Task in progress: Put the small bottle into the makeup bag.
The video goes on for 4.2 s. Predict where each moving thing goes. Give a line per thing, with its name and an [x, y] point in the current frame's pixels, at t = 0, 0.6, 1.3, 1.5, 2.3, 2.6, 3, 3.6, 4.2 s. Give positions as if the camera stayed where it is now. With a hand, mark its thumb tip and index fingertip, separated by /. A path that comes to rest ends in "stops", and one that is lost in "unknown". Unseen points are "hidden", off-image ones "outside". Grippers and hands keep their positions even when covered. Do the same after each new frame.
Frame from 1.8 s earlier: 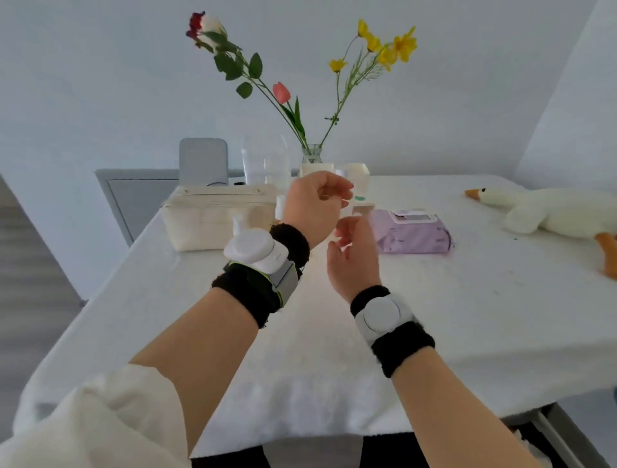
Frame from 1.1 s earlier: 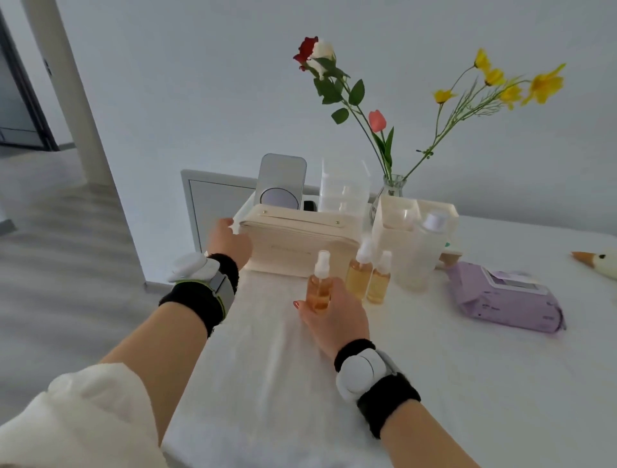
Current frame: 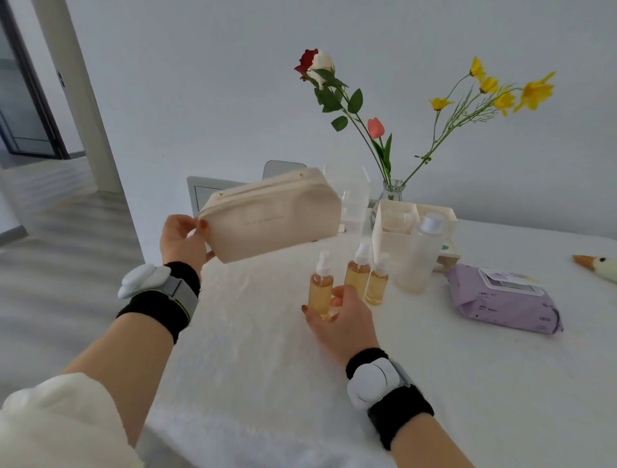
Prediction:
cream makeup bag: [271, 215] [461, 244] [496, 327] [490, 328] [497, 346] [503, 340] [499, 341] [492, 344] [496, 347]
left hand: [202, 224]/[197, 225] [344, 214]/[345, 209] [409, 269]/[416, 273] [404, 284]/[411, 287] [374, 329]/[389, 309] [380, 319]/[399, 304] [384, 305]/[391, 314] [401, 293]/[411, 305] [415, 317]/[429, 310]
right hand: [304, 307]/[329, 293] [531, 292]/[524, 280] outside/[600, 341] [531, 322]/[568, 311] [474, 319]/[472, 319] [499, 316]/[496, 313] [486, 319]/[485, 318] [430, 320]/[444, 302] [427, 306]/[423, 308]

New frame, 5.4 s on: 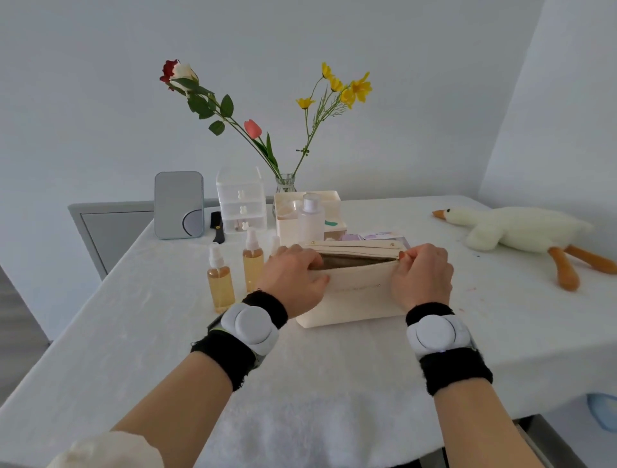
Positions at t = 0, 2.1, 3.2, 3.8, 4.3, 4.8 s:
amber spray bottle: [221, 283] [221, 283] [221, 283] [221, 283] [215, 285] [241, 240]
left hand: [322, 273]/[320, 268] [311, 279]/[307, 273] [315, 288]/[316, 261] [318, 281]/[319, 263] unknown
right hand: [408, 254]/[409, 257] [261, 215]/[262, 216] [325, 271]/[317, 271] [304, 249]/[291, 250] [204, 278]/[216, 264] [229, 228]/[241, 219]

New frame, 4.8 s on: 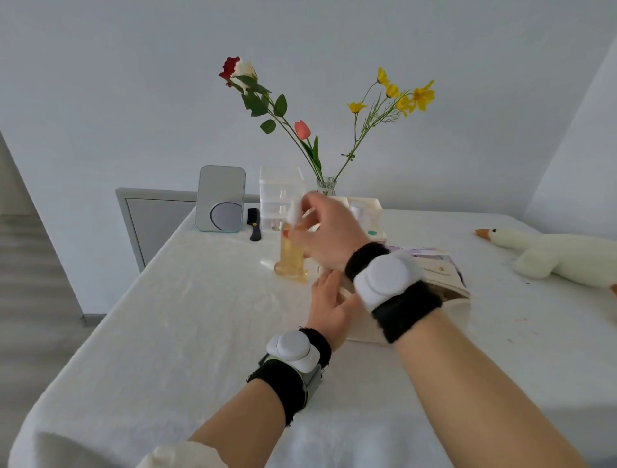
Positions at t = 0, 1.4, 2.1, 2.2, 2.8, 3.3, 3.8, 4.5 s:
cream makeup bag: [395, 301] [387, 298] [394, 297] [394, 297] [394, 303] [389, 299] [324, 275] [296, 292]
smaller amber spray bottle: [285, 269] [285, 269] [304, 245] [306, 243] [370, 284] hidden hidden hidden
left hand: [361, 292]/[348, 267] [264, 281]/[278, 252] [282, 243]/[290, 238] [286, 240]/[295, 235] [325, 275]/[340, 274] [331, 290]/[325, 290] [256, 261]/[256, 259] [290, 276]/[279, 231]
right hand: [282, 231]/[295, 222] [368, 273]/[355, 274] [306, 261]/[309, 231] [307, 259]/[311, 233] [391, 284]/[380, 281] [394, 264]/[391, 272] [329, 296]/[340, 271] [364, 282]/[360, 297]

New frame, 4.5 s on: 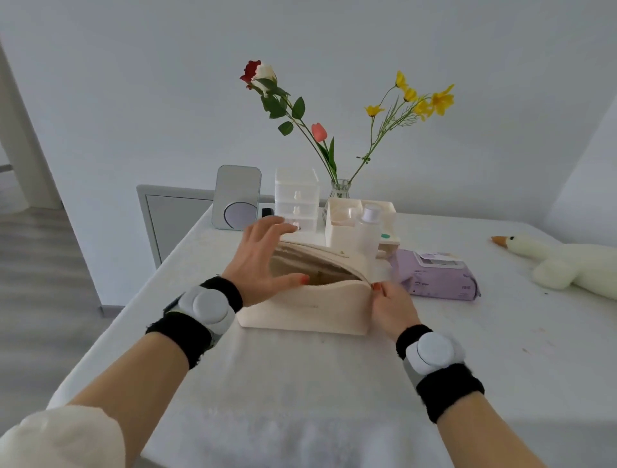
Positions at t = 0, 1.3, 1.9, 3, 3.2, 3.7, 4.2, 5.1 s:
left hand: [304, 275]/[294, 230] [389, 284]/[372, 290] [373, 271]/[365, 279] [350, 252]/[343, 259] [330, 250]/[320, 258] [313, 249]/[307, 256] [268, 239]/[266, 246] [222, 251]/[222, 263]
right hand: [377, 285]/[373, 299] [394, 284]/[393, 276] [354, 301]/[367, 276] [353, 278]/[359, 265] [358, 278]/[360, 272] [334, 261]/[340, 265] [288, 263]/[307, 244] [306, 253]/[310, 264]

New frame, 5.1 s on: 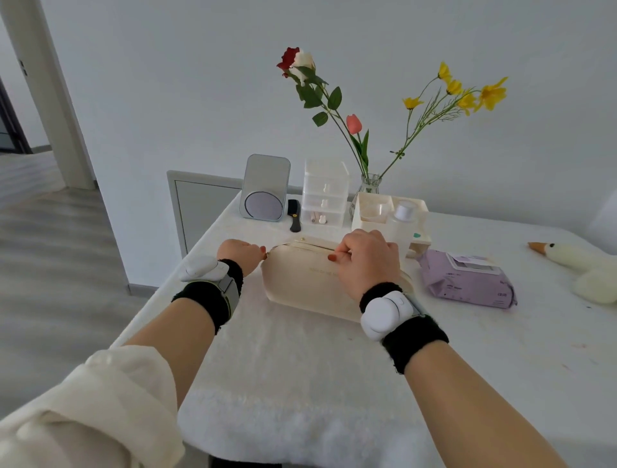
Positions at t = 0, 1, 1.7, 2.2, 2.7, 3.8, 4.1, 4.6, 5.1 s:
cream makeup bag: [333, 280] [341, 283] [338, 287] [289, 230] [280, 225] stops
left hand: [252, 240]/[252, 253] [261, 275]/[266, 277] [259, 277]/[273, 277] [220, 218]/[229, 228] [219, 206]/[226, 220] [348, 258]/[351, 221] [376, 275]/[384, 245] [462, 281]/[466, 244] [455, 250]/[460, 251]
right hand: [338, 249]/[341, 260] [342, 255]/[357, 253] [368, 291]/[389, 272] [310, 244]/[347, 231] [304, 249]/[331, 221] [362, 257]/[380, 247] [398, 267]/[405, 251] [467, 286]/[498, 260] [459, 284]/[478, 270]

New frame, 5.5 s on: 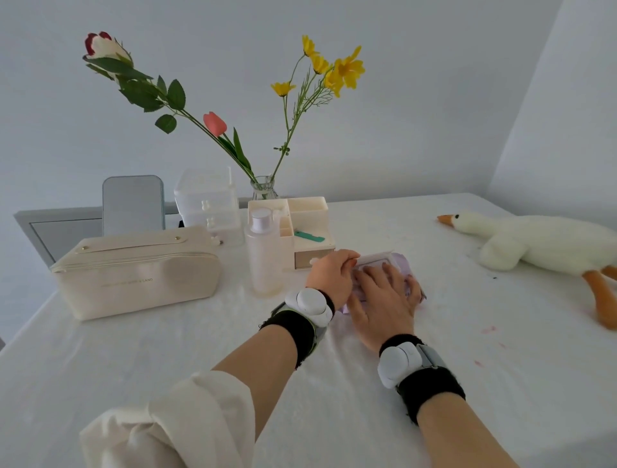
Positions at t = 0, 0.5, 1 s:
left hand: [349, 259]/[359, 257] [355, 282]/[362, 268] [341, 282]/[332, 262]
right hand: [352, 293]/[354, 279] [369, 289]/[379, 266] [346, 294]/[383, 265]

